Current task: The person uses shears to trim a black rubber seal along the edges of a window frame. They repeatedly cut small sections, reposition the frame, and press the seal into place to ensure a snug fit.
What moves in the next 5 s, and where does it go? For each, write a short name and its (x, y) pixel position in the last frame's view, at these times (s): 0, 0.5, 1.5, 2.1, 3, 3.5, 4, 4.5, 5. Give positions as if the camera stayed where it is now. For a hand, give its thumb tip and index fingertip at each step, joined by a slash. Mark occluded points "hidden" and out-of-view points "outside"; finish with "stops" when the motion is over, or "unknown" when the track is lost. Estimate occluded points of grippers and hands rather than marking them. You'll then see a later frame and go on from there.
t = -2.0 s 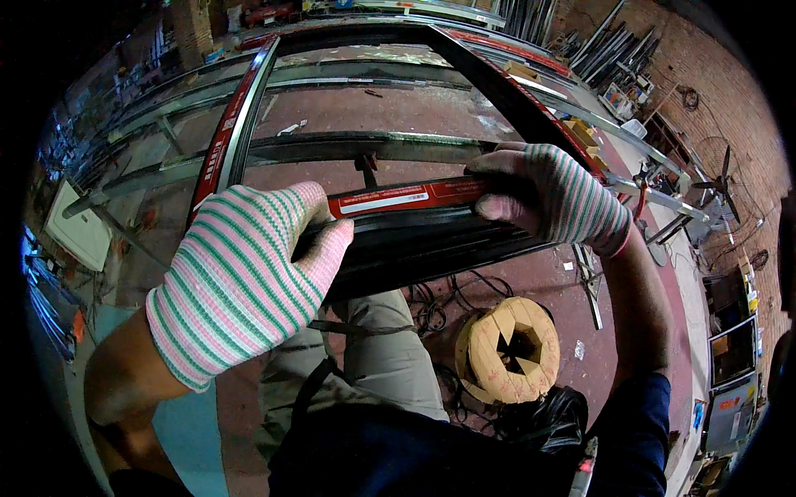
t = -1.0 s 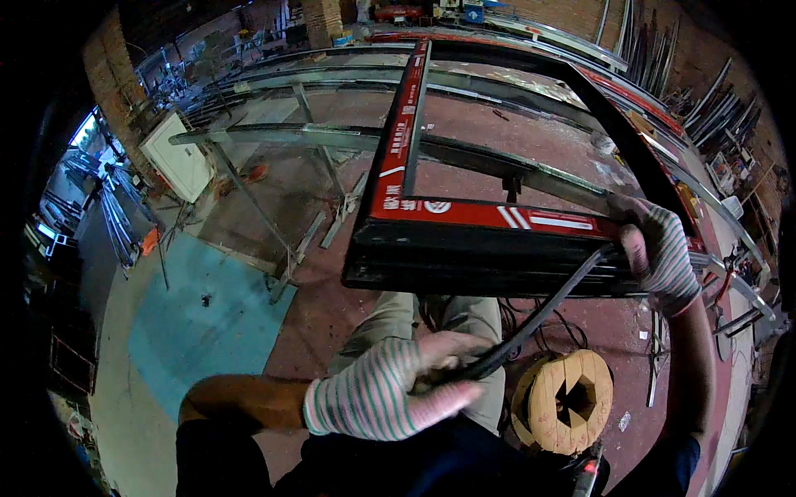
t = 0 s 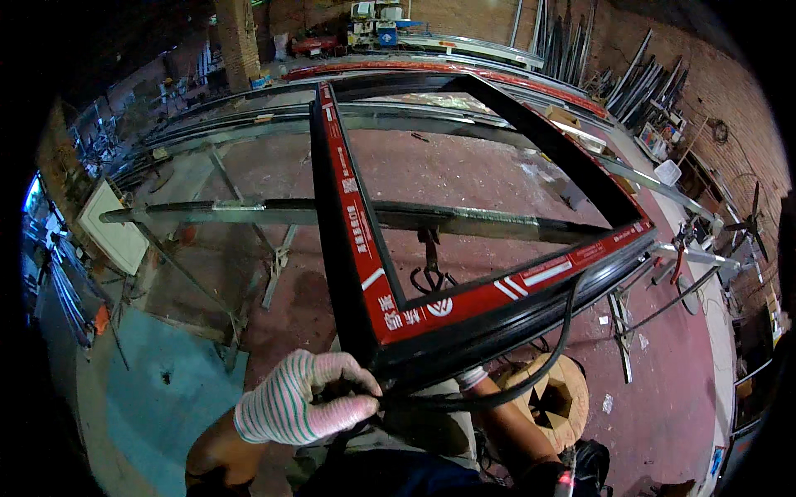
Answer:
large black shears: (432, 267) (431, 267) (436, 251) (412, 290) outside (326, 452) (329, 452) (322, 457) outside
black rubber seal strip: (516, 389) (507, 380) (450, 330) (469, 339) (480, 318) (485, 324) (485, 323) (486, 323) (521, 333)
left hand: (371, 407)/(375, 400) (352, 415)/(358, 407) (320, 387)/(322, 390) (341, 404)/(348, 400) (352, 378)/(359, 363) (357, 380)/(362, 360) (356, 379)/(362, 363) (357, 379)/(364, 366) (351, 392)/(355, 383)
right hand: (439, 344)/(442, 331) (423, 348)/(426, 337) (408, 311)/(412, 300) (433, 317)/(436, 307) (413, 444)/(408, 437) (401, 454)/(404, 428) (396, 456)/(396, 429) (398, 456)/(399, 428) (418, 455)/(414, 438)

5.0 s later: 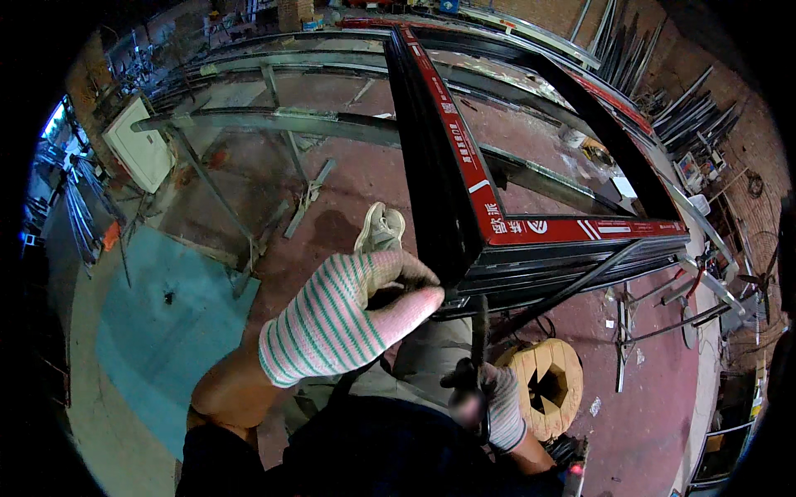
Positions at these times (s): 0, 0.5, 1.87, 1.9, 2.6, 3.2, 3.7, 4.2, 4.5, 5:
large black shears: (481, 363) (589, 360) (651, 391) (645, 391) (597, 383) (584, 369) (586, 368) (592, 372) (584, 374) (582, 373)
black rubber seal strip: (560, 296) (560, 296) (594, 274) (596, 272) (601, 259) (589, 256) (585, 255) stops
left hand: (430, 301)/(429, 294) (502, 393)/(506, 376) (645, 367)/(670, 349) (647, 365)/(670, 346) (640, 334)/(641, 317) (621, 323)/(625, 312) (618, 320)/(617, 311) (621, 326)/(620, 313) stops
right hand: (453, 396)/(448, 379) (556, 350)/(549, 335) (629, 401)/(620, 381) (627, 401)/(615, 382) (573, 402)/(563, 384) (560, 403)/(554, 383) (566, 401)/(555, 387) (590, 402)/(561, 394) (574, 405)/(558, 396) (569, 408)/(555, 392)

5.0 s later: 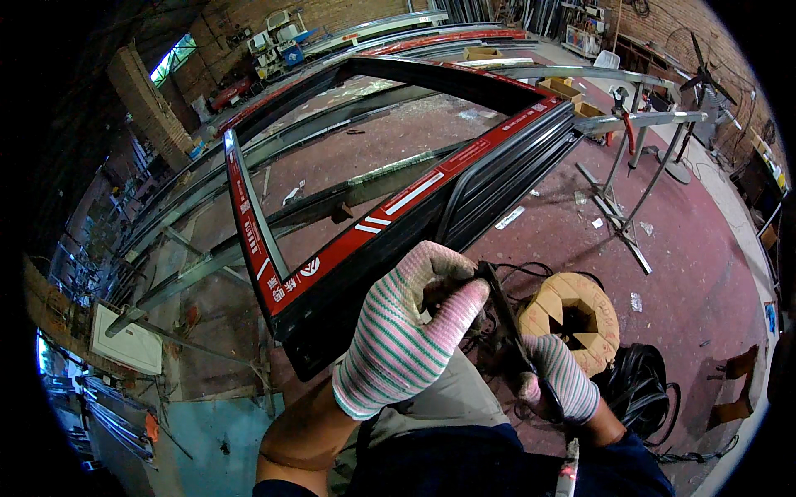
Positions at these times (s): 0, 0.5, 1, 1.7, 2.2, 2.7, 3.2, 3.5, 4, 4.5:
large black shears: (514, 338) (516, 342) (509, 342) (518, 343) (568, 309) (590, 259) (491, 309) (481, 317) (479, 322) (479, 334)
black rubber seal strip: (445, 226) (445, 225) (444, 227) (446, 228) (446, 232) (444, 232) (444, 229) (444, 227) (444, 230) (438, 246)
left hand: (477, 289)/(469, 276) (480, 289)/(471, 281) (480, 289)/(474, 288) (481, 292)/(470, 289) (485, 299)/(477, 292) (487, 306)/(480, 298) (478, 291)/(475, 282) (478, 288)/(475, 282) (481, 287)/(477, 286) (475, 309)/(477, 300)
right hand: (511, 384)/(499, 369) (503, 385)/(500, 368) (499, 394)/(496, 380) (497, 392)/(491, 381) (537, 344)/(500, 333) (547, 271)/(539, 264) (501, 383)/(480, 373) (493, 377)/(483, 375) (482, 382)/(484, 377) (507, 370)/(477, 357)

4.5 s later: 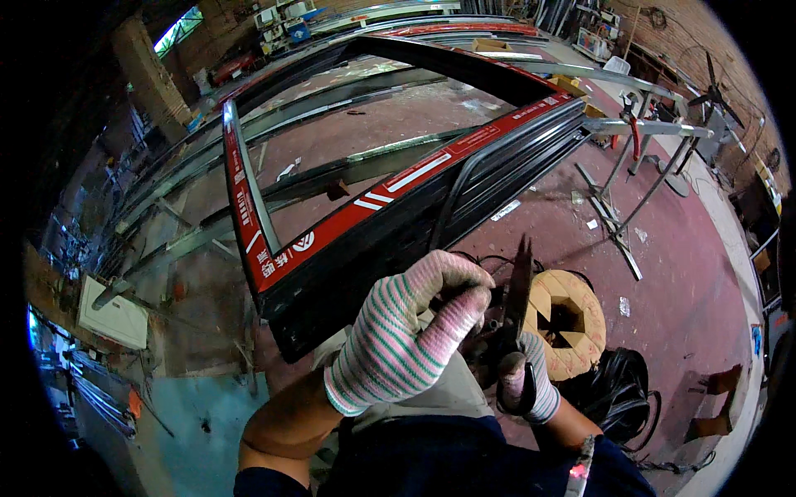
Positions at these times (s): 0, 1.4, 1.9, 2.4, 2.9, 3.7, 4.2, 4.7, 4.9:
large black shears: (512, 323) (361, 218) (368, 212) hidden hidden hidden hidden hidden hidden
black rubber seal strip: (440, 230) (461, 245) (461, 245) (426, 274) (329, 272) (314, 278) (285, 294) stops
left hand: (478, 298)/(480, 288) (393, 377)/(392, 375) (394, 380)/(394, 377) (384, 362)/(386, 365) (382, 360)/(386, 366) stops
right hand: (502, 363)/(470, 348) (412, 284)/(409, 273) (516, 258)/(519, 238) (426, 309)/(386, 311) (340, 281)/(308, 244) (345, 289)/(322, 265) (300, 308)/(269, 234) (296, 307)/(265, 236) (295, 299)/(263, 225)

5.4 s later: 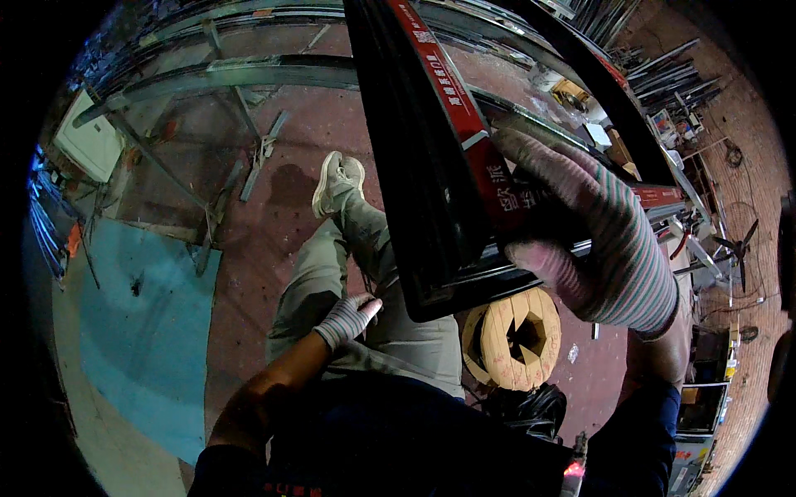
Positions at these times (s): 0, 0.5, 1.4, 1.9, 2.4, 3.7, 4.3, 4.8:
black rubber seal strip: (529, 252) (539, 244) (526, 254) (537, 255) (552, 250) hidden hidden (622, 248)
left hand: (380, 302)/(376, 306) (378, 299)/(375, 305) (378, 300)/(375, 306) (378, 301)/(376, 309) (382, 306)/(376, 309) (587, 364)/(610, 357) (611, 361)/(631, 351) (638, 309)/(637, 296)
right hand: (514, 264)/(513, 134) (511, 245)/(493, 144) (492, 257)/(513, 130) (520, 281)/(528, 179) (548, 258)/(564, 238) (460, 256)/(465, 250) (463, 262)/(460, 258) (525, 323)/(513, 318)

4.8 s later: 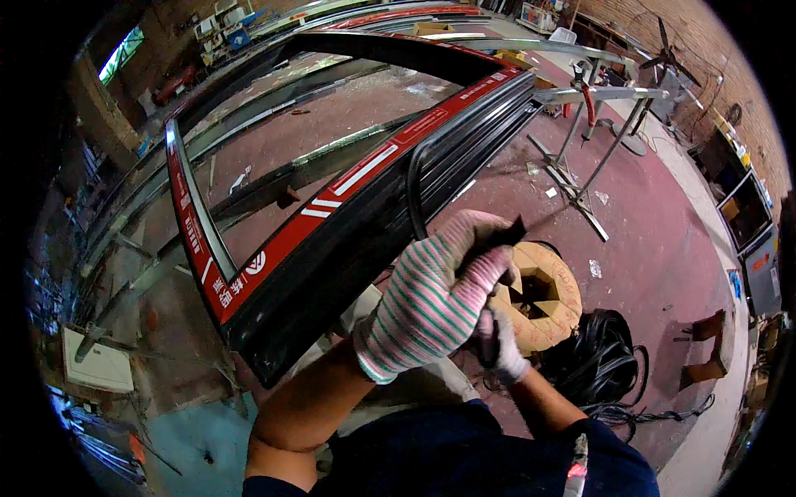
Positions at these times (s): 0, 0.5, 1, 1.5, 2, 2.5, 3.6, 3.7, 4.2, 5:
large black shears: (488, 335) (517, 311) (517, 310) (518, 309) (519, 309) (515, 313) (506, 310) (498, 309) (399, 318) (328, 229)
black rubber seal strip: (417, 217) (418, 200) (418, 200) (419, 197) (417, 199) (417, 201) (411, 198) (419, 225) (415, 237) (415, 237)
left hand: (506, 253)/(504, 235) (496, 248)/(488, 240) (492, 254)/(488, 242) (493, 251)/(489, 241) (491, 249)/(488, 245) (493, 252)/(490, 247) (477, 253)/(479, 246) (481, 292)/(477, 270) (399, 383)/(399, 374) (369, 365)/(367, 351)
right hand: (479, 306)/(466, 308) (494, 359)/(489, 319) (496, 361)/(487, 318) (500, 363)/(490, 334) (497, 365)/(489, 340) (488, 367)/(489, 336) (488, 328)/(468, 338) (467, 324)/(467, 336) (398, 319)/(404, 308) (401, 299)/(396, 279)

